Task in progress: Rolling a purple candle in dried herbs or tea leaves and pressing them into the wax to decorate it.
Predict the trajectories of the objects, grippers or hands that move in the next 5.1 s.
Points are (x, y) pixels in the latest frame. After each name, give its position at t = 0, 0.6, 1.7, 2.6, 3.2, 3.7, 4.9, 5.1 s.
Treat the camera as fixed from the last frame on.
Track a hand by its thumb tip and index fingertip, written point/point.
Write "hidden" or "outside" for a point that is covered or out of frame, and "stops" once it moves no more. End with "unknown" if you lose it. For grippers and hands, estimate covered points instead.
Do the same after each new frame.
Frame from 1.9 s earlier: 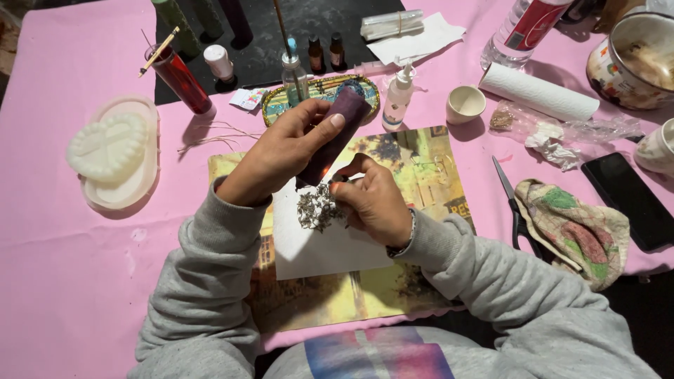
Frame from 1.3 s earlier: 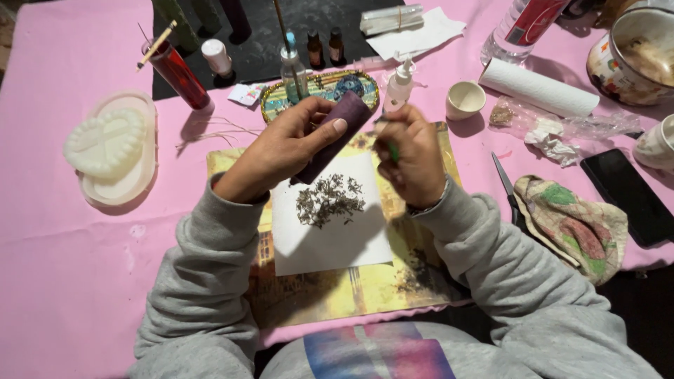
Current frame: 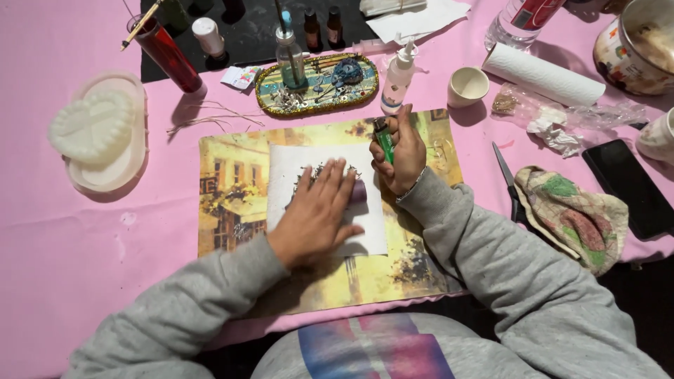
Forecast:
purple pillar candle: (337, 194) (328, 205) (325, 183) (323, 172) (324, 176) (327, 178) (333, 181) (335, 178)
green lighter: (384, 142) (387, 141) (379, 150) (380, 149) (383, 147) (385, 146) (360, 175) (360, 176)
left hand: (363, 229)/(349, 170) (375, 261)/(356, 187) (296, 198)/(286, 185) (301, 200)/(293, 168) (302, 204)/(293, 177) (305, 207)/(298, 180) (327, 220)/(312, 182) (326, 220)/(315, 185)
right hand: (411, 106)/(380, 129) (419, 104)/(381, 129) (351, 160)/(373, 160) (352, 155)/(368, 145) (355, 149)/(369, 146) (351, 158)/(373, 148) (325, 223)/(353, 157) (327, 217)/(346, 151)

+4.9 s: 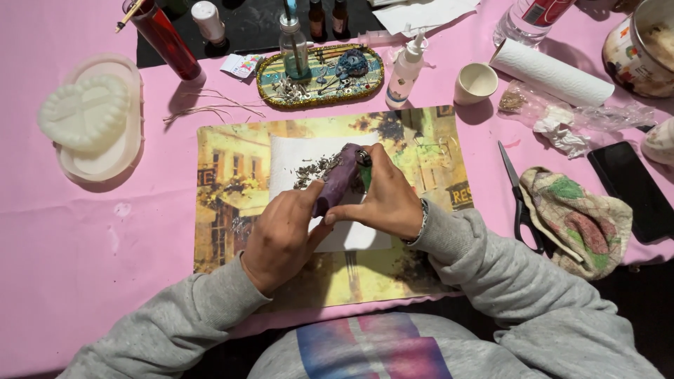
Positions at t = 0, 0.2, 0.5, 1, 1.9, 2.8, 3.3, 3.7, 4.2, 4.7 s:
green lighter: (365, 172) (366, 172) (367, 175) (367, 176) (366, 177) (365, 180) (366, 178) (365, 180) (365, 185) (368, 179)
left hand: (332, 218)/(318, 178) (330, 218)/(321, 181) (331, 225)/(321, 181) (338, 232)/(323, 150) (348, 245)/(326, 153) (350, 217)/(325, 143) (348, 218)/(346, 161) (335, 194)/(334, 153) (311, 160)/(331, 161) (325, 184)/(327, 167)
right hand: (329, 221)/(359, 153) (330, 214)/(352, 147) (330, 217)/(355, 150) (330, 216)/(359, 152) (331, 218)/(353, 156) (334, 220)/(351, 151) (333, 219)/(351, 149) (334, 218)/(349, 147) (333, 226)/(350, 165) (335, 227)/(357, 160)

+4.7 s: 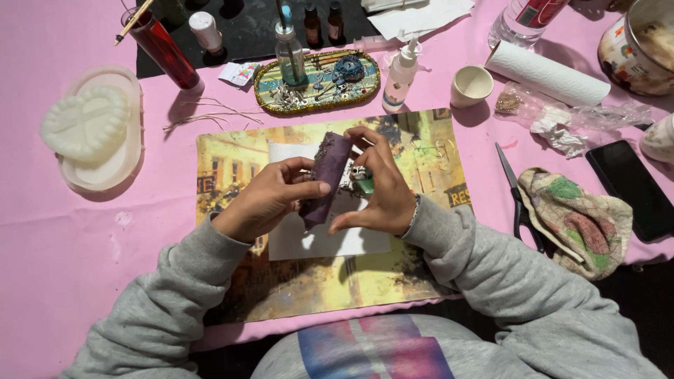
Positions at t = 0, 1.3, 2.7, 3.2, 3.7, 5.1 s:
purple pillar candle: (325, 177) (314, 164) (318, 168) (323, 170) stops
green lighter: (364, 182) (369, 176) (365, 190) (361, 199) (375, 173) (366, 191)
left hand: (322, 188)/(325, 171) (297, 154)/(314, 162) (315, 166)/(322, 161) (318, 167)/(324, 165) (321, 170)/(329, 176) (320, 166)/(331, 172)
right hand: (332, 231)/(353, 163) (363, 155)/(350, 156) (360, 171)/(355, 171) (354, 183)/(351, 184) (376, 155)/(370, 153) (363, 174)/(358, 173)

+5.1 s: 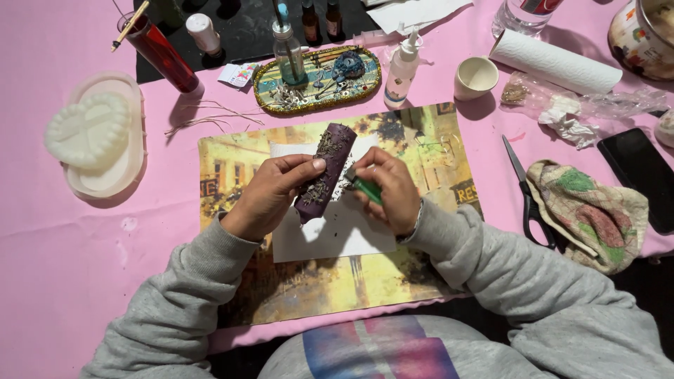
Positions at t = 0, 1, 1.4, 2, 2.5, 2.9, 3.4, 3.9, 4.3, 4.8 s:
green lighter: (366, 188) (363, 193) (369, 187) (358, 209) (372, 177) (361, 201) (377, 172) (354, 207) (376, 169) (351, 212)
left hand: (319, 165)/(330, 170) (319, 163)/(330, 170) (316, 163)/(332, 170) (306, 154)/(327, 157) (308, 162)/(328, 166) (306, 159)/(328, 159) (309, 158)/(329, 160) (309, 155)/(326, 155) (307, 158)/(330, 162) (306, 159)/(326, 164)
right hand: (364, 171)/(358, 170) (359, 177)/(353, 177) (366, 170)/(360, 170) (353, 194)/(349, 192) (372, 161)/(364, 162) (356, 184)/(352, 186) (375, 156)/(371, 156) (350, 192)/(347, 191) (377, 152)/(372, 153) (348, 197)/(344, 197)

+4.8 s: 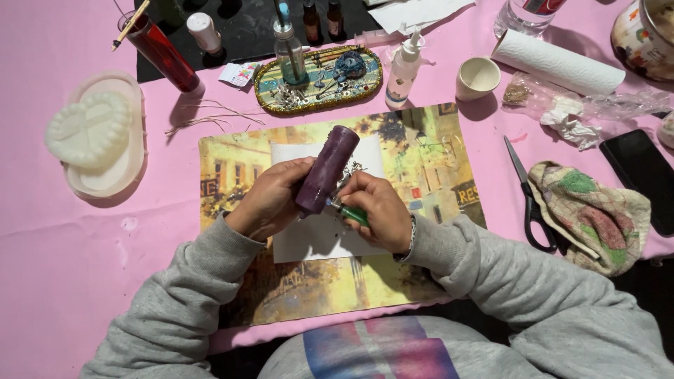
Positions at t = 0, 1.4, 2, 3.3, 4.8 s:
green lighter: (352, 214) (374, 174) (371, 177) (355, 200) (358, 198)
right hand: (349, 199)/(345, 198) (372, 156)/(368, 159) (371, 159)/(366, 161) (354, 184)/(348, 185) (356, 182)/(350, 184)

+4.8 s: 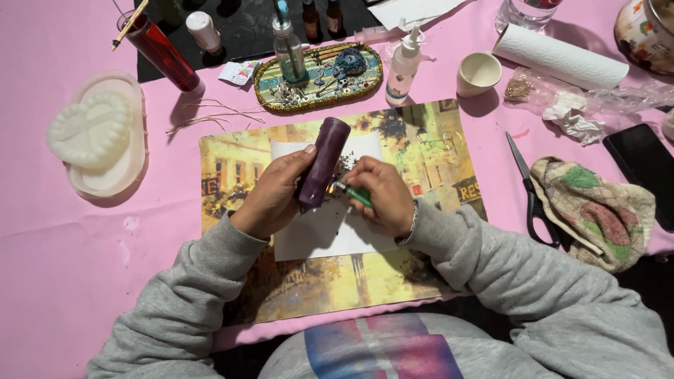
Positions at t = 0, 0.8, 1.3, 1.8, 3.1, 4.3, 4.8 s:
purple pillar candle: (323, 162) (326, 170) (326, 172) (327, 169) (309, 150) (322, 151) (335, 170)
green lighter: (357, 195) (369, 177) (375, 167) (375, 169) (354, 199) (382, 162) (443, 146)
left hand: (307, 147)/(329, 156) (314, 147)/(335, 166) (322, 159)/(334, 171) (330, 165)/(330, 160) (292, 135)/(314, 147) (328, 153)/(322, 139) (339, 185)/(341, 156)
right hand: (356, 179)/(349, 181) (367, 160)/(361, 162) (376, 148)/(370, 149) (375, 151)/(370, 153) (352, 185)/(338, 182) (383, 143)/(376, 137) (446, 147)/(443, 122)

